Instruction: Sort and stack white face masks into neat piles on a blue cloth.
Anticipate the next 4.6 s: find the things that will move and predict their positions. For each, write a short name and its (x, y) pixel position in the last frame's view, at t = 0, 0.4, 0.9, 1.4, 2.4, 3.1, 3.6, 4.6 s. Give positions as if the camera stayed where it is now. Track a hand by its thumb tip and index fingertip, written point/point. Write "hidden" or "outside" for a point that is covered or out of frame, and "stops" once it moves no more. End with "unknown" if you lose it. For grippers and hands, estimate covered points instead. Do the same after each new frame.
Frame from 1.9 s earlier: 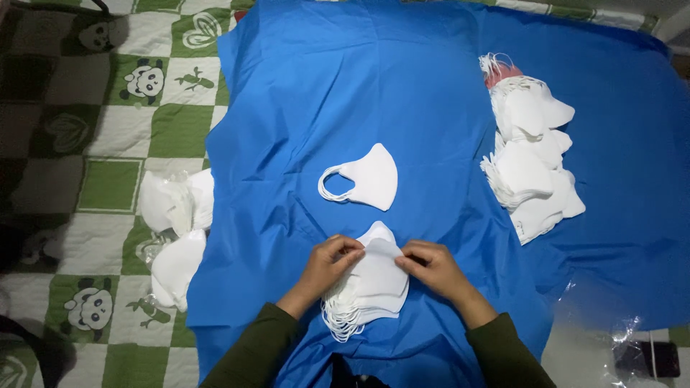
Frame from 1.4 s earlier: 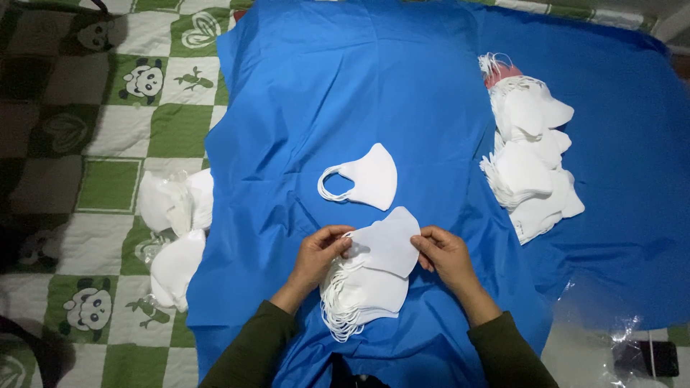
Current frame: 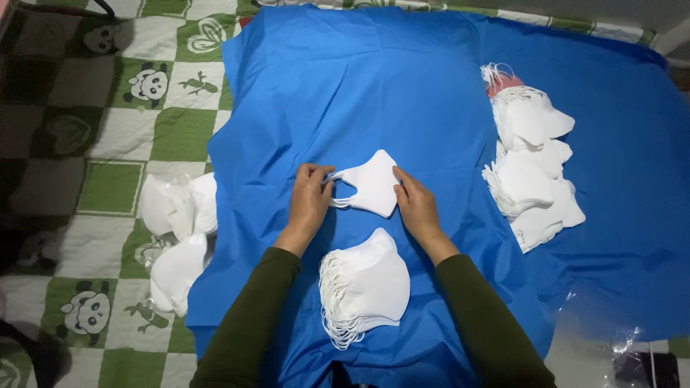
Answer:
white face mask: (379, 282) (379, 282) (379, 282) (379, 283) (383, 259) (388, 215) (376, 179) (372, 181)
left hand: (331, 185)/(334, 169) (328, 186)/(341, 173) (349, 240)/(348, 217) (366, 279)/(365, 264) (359, 268)/(356, 251) (338, 213)/(339, 203) (337, 177)/(336, 165) (332, 186)/(334, 171)
right hand: (397, 188)/(394, 167) (396, 189)/(390, 172) (405, 225)/(396, 212) (395, 274)/(394, 250) (410, 260)/(407, 247) (415, 225)/(422, 195) (398, 186)/(396, 165) (395, 191)/(392, 169)

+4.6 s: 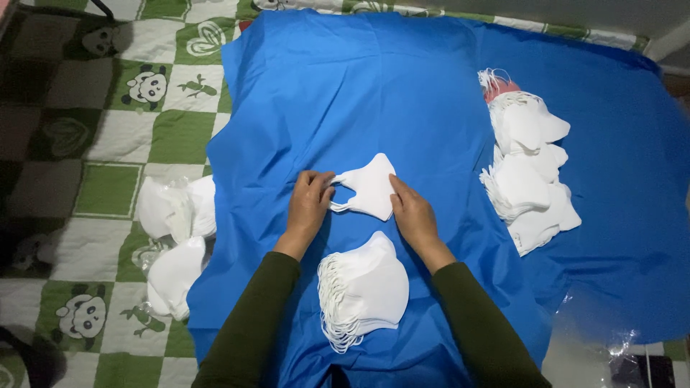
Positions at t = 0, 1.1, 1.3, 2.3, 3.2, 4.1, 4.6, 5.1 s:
white face mask: (379, 286) (379, 286) (381, 281) (393, 249) (378, 183) stops
left hand: (332, 192)/(333, 177) (370, 280)/(367, 270) (370, 280)/(364, 274) (351, 263)/(351, 244) (335, 181)/(335, 170) (331, 189)/(334, 169) (375, 281)/(370, 262) (374, 276)/(372, 256)
right hand: (395, 197)/(391, 175) (397, 277)/(391, 253) (396, 277)/(392, 257) (421, 257)/(420, 242) (400, 190)/(400, 168) (395, 193)/(394, 173) (406, 267)/(404, 251) (397, 273)/(397, 261)

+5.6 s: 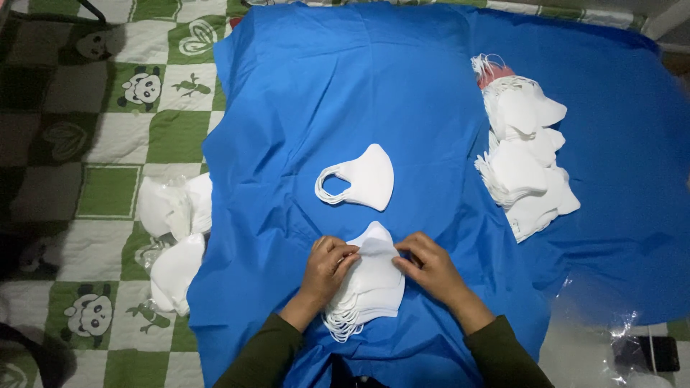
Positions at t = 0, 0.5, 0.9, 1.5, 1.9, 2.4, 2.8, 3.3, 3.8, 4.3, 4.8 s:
white face mask: (376, 257) (379, 250) (389, 235) (377, 182) (372, 175) stops
white face mask: hidden hidden (375, 277) (375, 277) (375, 277) (375, 277) (375, 277) (375, 277) (375, 277) (378, 258) (389, 242)
left hand: (359, 256)/(358, 248) (361, 259)/(357, 253) (337, 236)/(338, 225) (325, 180)/(328, 169) (324, 177)/(325, 164) (324, 184)/(328, 166) (324, 185)/(329, 168) (362, 261)/(365, 236) (369, 268)/(370, 250) (365, 265)/(363, 257) (338, 239)/(340, 228)
right hand: (395, 259)/(394, 249) (403, 251)/(401, 244) (418, 240)/(414, 227) (401, 190)/(405, 165) (393, 182)/(393, 160) (390, 182)/(386, 163) (389, 181)/(383, 165) (404, 249)/(401, 232) (393, 268)/(389, 246) (395, 265)/(395, 262) (420, 244)/(416, 231)

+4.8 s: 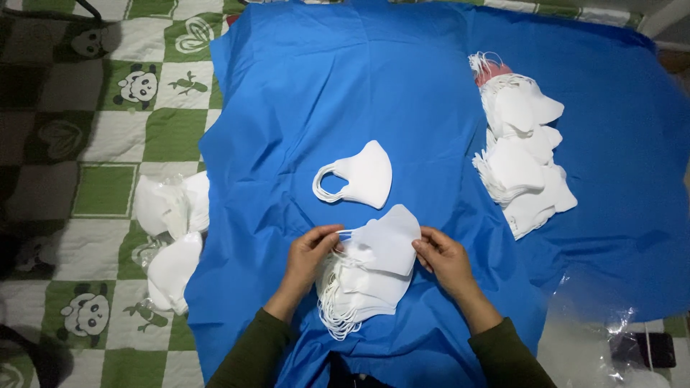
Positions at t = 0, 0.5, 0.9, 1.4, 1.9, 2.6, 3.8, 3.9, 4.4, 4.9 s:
white face mask: (388, 240) (387, 244) (391, 230) (374, 176) (366, 176) stops
white face mask: hidden hidden (384, 275) (384, 275) (384, 275) (384, 275) (378, 258) (380, 258) (388, 241) (385, 245)
left hand: (337, 238)/(339, 227) (349, 247)/(351, 239) (334, 227)/(335, 214) (329, 172)/(326, 161) (324, 178)/(324, 161) (326, 181)/(326, 161) (361, 261)/(355, 253) (358, 258)/(356, 251) (340, 238)/(343, 229) (336, 236)/(341, 238)
right hand: (418, 243)/(415, 230) (416, 246)/(416, 224) (419, 234)/(425, 205) (398, 180)/(397, 160) (390, 179)/(388, 160) (394, 181)/(393, 166) (404, 260)/(403, 254) (404, 258)/(404, 253) (419, 245)/(420, 226) (414, 249)/(416, 224)

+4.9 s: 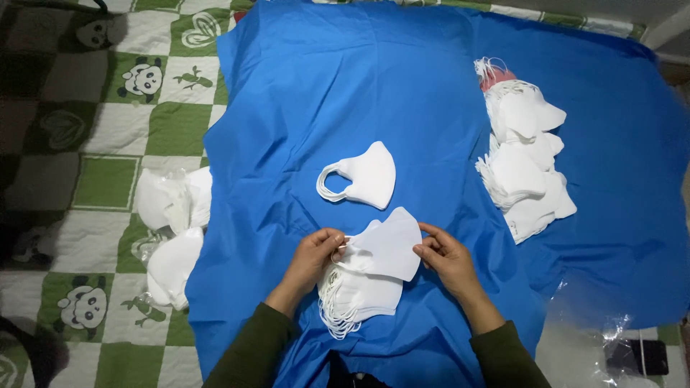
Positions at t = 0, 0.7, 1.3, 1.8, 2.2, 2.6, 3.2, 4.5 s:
white face mask: (389, 245) (391, 239) (375, 177) stops
white face mask: (374, 291) (374, 291) (374, 291) (374, 291) (374, 291) (374, 291) (374, 291) (373, 270)
left hand: (340, 235)/(344, 237) (343, 243)/(343, 230) (329, 175)/(328, 163) (325, 177)/(327, 167) (325, 179)/(335, 165) (328, 188)/(326, 159) (364, 278)/(363, 258) (357, 267)/(357, 264)
right hand: (417, 249)/(419, 224) (418, 245)/(426, 212) (399, 182)/(395, 162) (394, 180)/(390, 162) (391, 181)/(386, 164) (397, 188)/(393, 166) (396, 281)/(405, 255) (395, 279)/(384, 259)

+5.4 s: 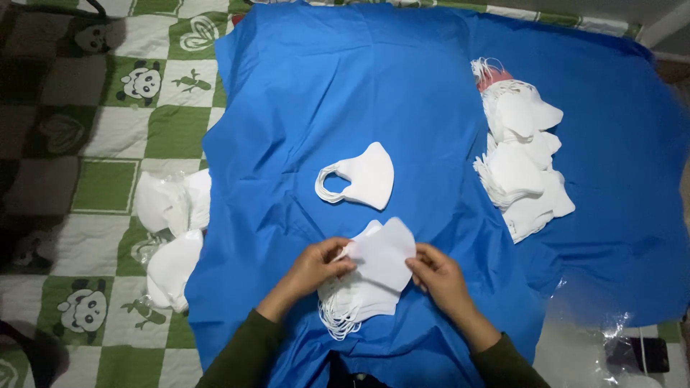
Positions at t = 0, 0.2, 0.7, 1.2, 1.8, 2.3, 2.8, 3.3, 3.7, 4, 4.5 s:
white face mask: (383, 254) (383, 220) (374, 178) (370, 176) stops
white face mask: hidden (375, 275) (375, 275) (375, 275) (375, 275) (375, 275) (375, 271) (375, 276) (376, 271) (376, 269) (390, 237)
left hand: (352, 271)/(354, 245) (335, 211)/(336, 196) (327, 174)/(327, 163) (324, 183)/(328, 162) (321, 184)/(327, 165) (369, 277)/(367, 256) (366, 270)/(366, 257) (364, 270)/(368, 252) (369, 276)/(369, 258) (367, 272)/(357, 268) (344, 246)/(346, 227)
right hand: (411, 261)/(406, 248) (409, 227)/(412, 200) (393, 184)/(396, 161) (389, 181)/(390, 160) (388, 183)/(387, 164) (402, 268)/(400, 253) (394, 274)/(389, 246) (395, 273)/(388, 253) (396, 277)/(389, 270) (393, 278)/(392, 254) (420, 249)/(422, 223)

